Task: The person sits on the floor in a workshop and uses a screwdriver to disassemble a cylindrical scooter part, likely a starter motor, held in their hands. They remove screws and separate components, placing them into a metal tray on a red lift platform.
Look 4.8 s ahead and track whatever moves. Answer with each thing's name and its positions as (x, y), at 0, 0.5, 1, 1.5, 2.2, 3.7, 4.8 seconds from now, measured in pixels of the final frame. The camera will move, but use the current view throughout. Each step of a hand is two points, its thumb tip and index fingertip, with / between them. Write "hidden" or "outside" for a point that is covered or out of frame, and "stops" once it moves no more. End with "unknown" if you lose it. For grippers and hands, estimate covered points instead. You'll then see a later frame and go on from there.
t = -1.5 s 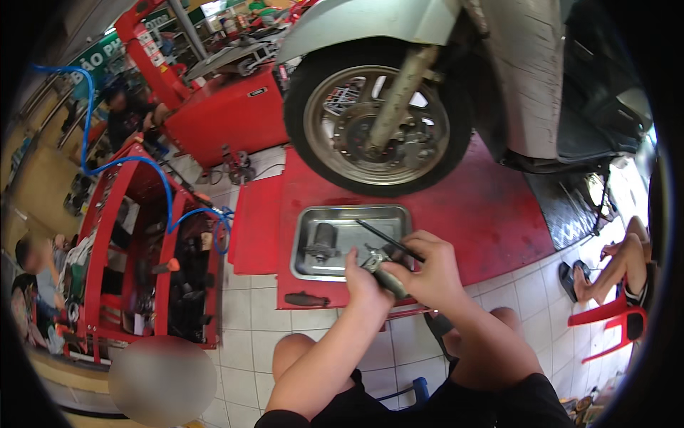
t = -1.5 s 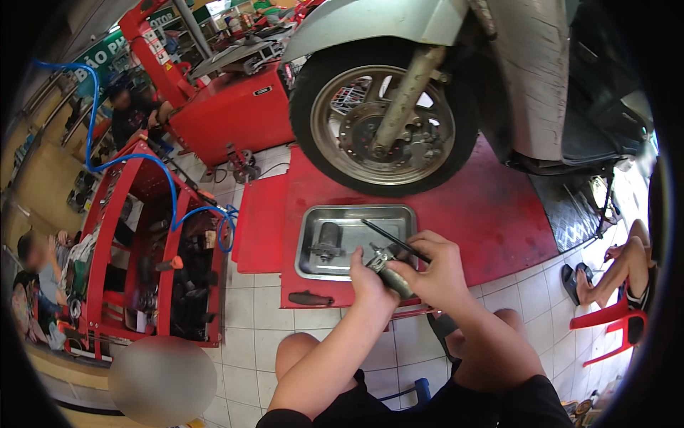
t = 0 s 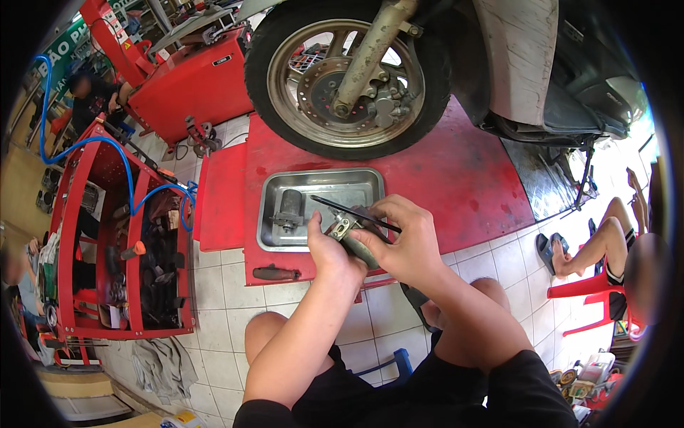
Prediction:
cylindrical metal starter motor: (354, 241) (355, 238) (349, 231) (316, 220) (312, 221) (298, 222) (313, 221)
left hand: (318, 214)/(353, 203) (315, 215)/(349, 203) (303, 209)/(343, 199) (275, 208)/(303, 187) (267, 208)/(297, 187) (267, 205)/(294, 186) (275, 204)/(303, 186)
right hand: (357, 231)/(372, 219) (358, 233)/(371, 219) (373, 221)/(387, 213) (380, 230)/(388, 219) (374, 233)/(382, 219) (367, 232)/(371, 213) (378, 232)/(382, 212)

